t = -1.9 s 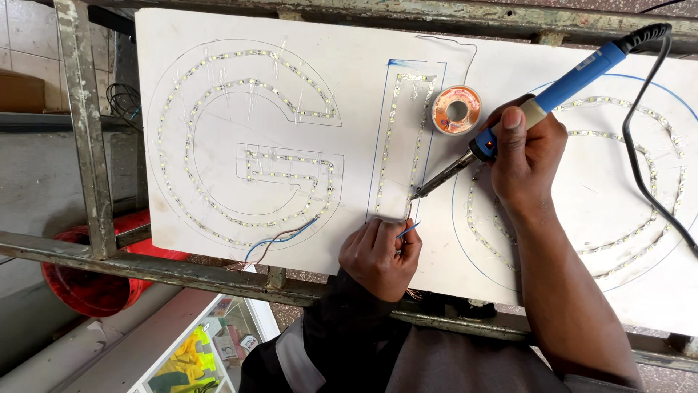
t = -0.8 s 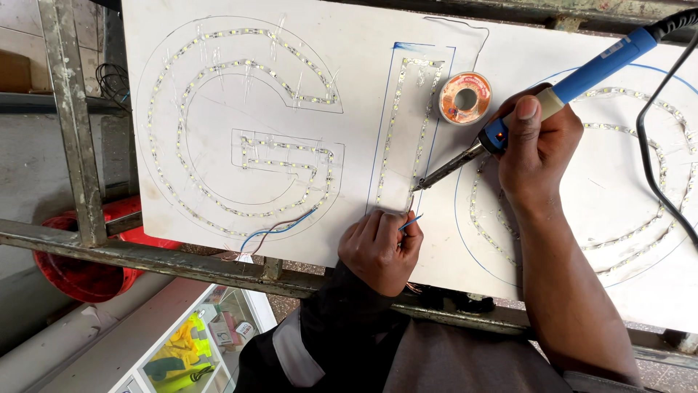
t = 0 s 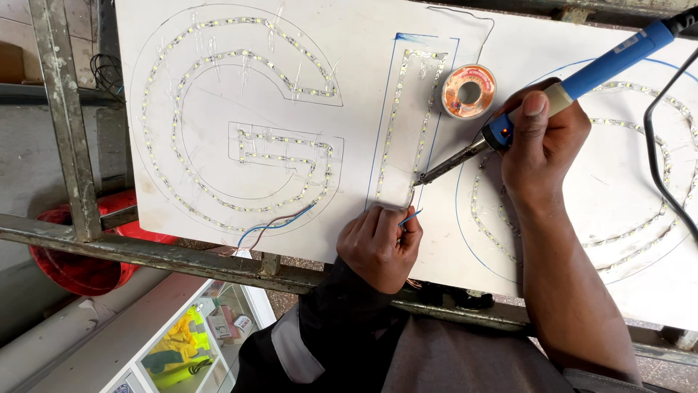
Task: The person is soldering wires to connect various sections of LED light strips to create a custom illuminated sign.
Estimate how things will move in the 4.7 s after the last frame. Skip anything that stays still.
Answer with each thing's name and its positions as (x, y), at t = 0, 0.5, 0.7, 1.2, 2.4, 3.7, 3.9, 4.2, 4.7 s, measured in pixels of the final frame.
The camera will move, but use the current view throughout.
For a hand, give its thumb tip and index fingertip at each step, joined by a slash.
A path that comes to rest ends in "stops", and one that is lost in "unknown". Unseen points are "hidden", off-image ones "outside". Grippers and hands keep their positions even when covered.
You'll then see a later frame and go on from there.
blue soldering iron: (523, 117) (523, 117) (522, 118) (523, 120) (528, 123) (516, 118) (517, 104) (521, 100) (513, 114)
blue and brown wire pair: (407, 219) (406, 220) (406, 218) (406, 217) (406, 218) (392, 228) (393, 229) (396, 226) (395, 222)
left hand: (403, 206)/(399, 223) (402, 206)/(398, 223) (401, 205)/(399, 222) (399, 207)/(404, 215) (400, 206)/(403, 213) (390, 212)/(390, 221) stops
right hand: (540, 94)/(512, 131) (539, 96)/(515, 131) (540, 96)/(513, 130) (541, 98)/(514, 131) (553, 97)/(514, 119) (535, 88)/(502, 113) (535, 72)/(503, 101) (541, 67)/(507, 100) (533, 89)/(500, 111)

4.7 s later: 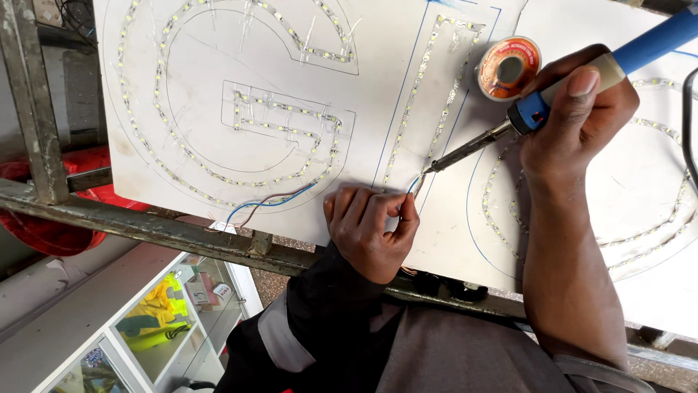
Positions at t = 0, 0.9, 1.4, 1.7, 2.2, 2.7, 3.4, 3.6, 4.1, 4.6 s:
blue soldering iron: (553, 100) (542, 102) (543, 102) (542, 103) (542, 103) (542, 102) (542, 101) (543, 102) (545, 100) (539, 103)
right hand: (588, 73)/(534, 96) (576, 75)/(519, 97) (574, 77)/(522, 98) (573, 77)/(519, 102) (573, 78)/(522, 105) (574, 76)/(515, 101) (576, 74)/(518, 97) (577, 73)/(519, 98) (578, 72)/(524, 97) (571, 78)/(521, 104)

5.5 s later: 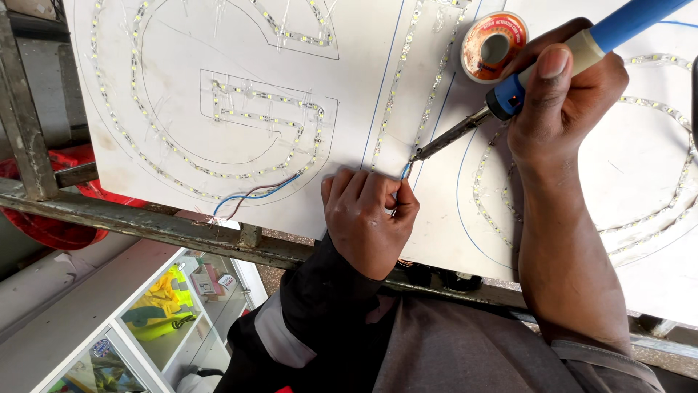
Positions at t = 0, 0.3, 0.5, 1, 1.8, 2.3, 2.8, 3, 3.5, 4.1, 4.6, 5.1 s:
right hand: (557, 51)/(511, 81) (562, 49)/(510, 83) (565, 48)/(510, 82) (561, 51)/(512, 83) (567, 47)/(513, 79) (559, 51)/(512, 86) (556, 53)/(508, 82) (559, 52)/(511, 88) (558, 51)/(508, 81) (566, 49)/(511, 76) (573, 46)/(516, 74) (576, 44)/(519, 72)

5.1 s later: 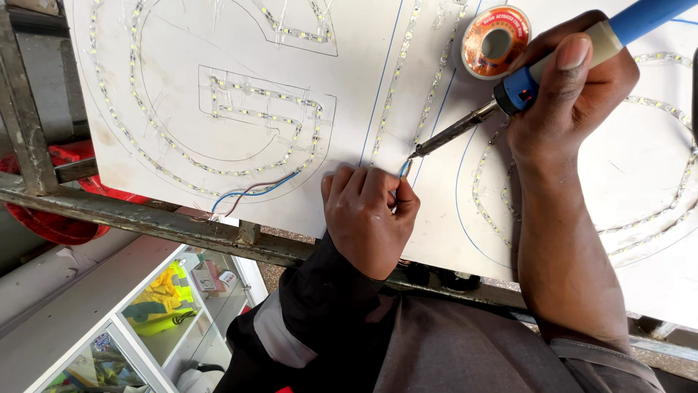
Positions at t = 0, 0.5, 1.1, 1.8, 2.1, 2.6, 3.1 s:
blue soldering iron: (539, 76) (569, 66) (578, 62) stops
blue and brown wire pair: (398, 190) (404, 176) (406, 176) (396, 197) (391, 204) stops
left hand: (393, 182)/(388, 200) (395, 183)/(390, 203) (397, 181)/(392, 200) (395, 197)/(388, 197) (382, 221)/(373, 230) (358, 260)/(329, 253) (406, 227)/(388, 236)
right hand: (577, 40)/(520, 69) (615, 34)/(542, 62) (625, 32)/(559, 70) (623, 30)/(549, 61) (622, 27)/(550, 60) (619, 25)/(545, 58) (632, 29)/(564, 54)

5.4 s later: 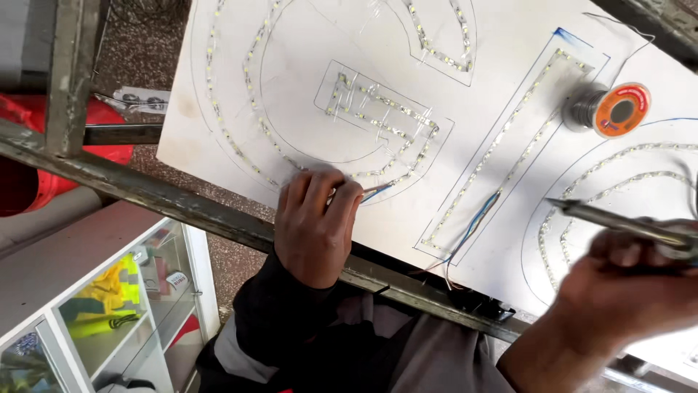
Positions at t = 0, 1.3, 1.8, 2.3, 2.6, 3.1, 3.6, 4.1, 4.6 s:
blue soldering iron: (665, 235) (537, 217) (538, 219) stops
blue and brown wire pair: (369, 192) (376, 187) (379, 188) (387, 186) stops
left hand: (357, 185)/(356, 190) (356, 178)/(359, 193) (360, 177)/(365, 188) (375, 179)/(373, 187) (380, 178)/(372, 181) (361, 167)/(375, 185) (384, 167)/(375, 184) (359, 169)/(370, 183) (376, 176)/(373, 187)
right hand: outside/(676, 264) (568, 221)/(524, 208) (570, 224)/(526, 210) (570, 224)/(525, 209) (569, 224)/(523, 210) (569, 225)/(523, 211) (571, 226)/(525, 212) (567, 226)/(523, 213) (565, 228)/(520, 211)

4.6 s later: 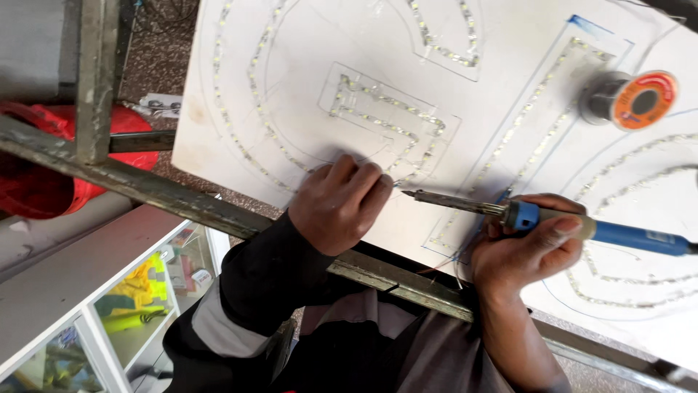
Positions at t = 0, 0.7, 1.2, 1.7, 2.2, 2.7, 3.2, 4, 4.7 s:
blue soldering iron: (545, 219) (612, 269) outside outside outside outside outside outside outside
blue and brown wire pair: (395, 184) (369, 187) (334, 187) stops
left hand: (377, 175)/(375, 187) (390, 197)/(381, 189) (478, 275)/(479, 269) (599, 348)/(602, 344) (607, 366)/(607, 364) (591, 353)/(590, 352) (610, 367)/(607, 367) outside outside
right hand: (574, 225)/(528, 207) (659, 282)/(586, 246) outside outside outside outside outside outside outside

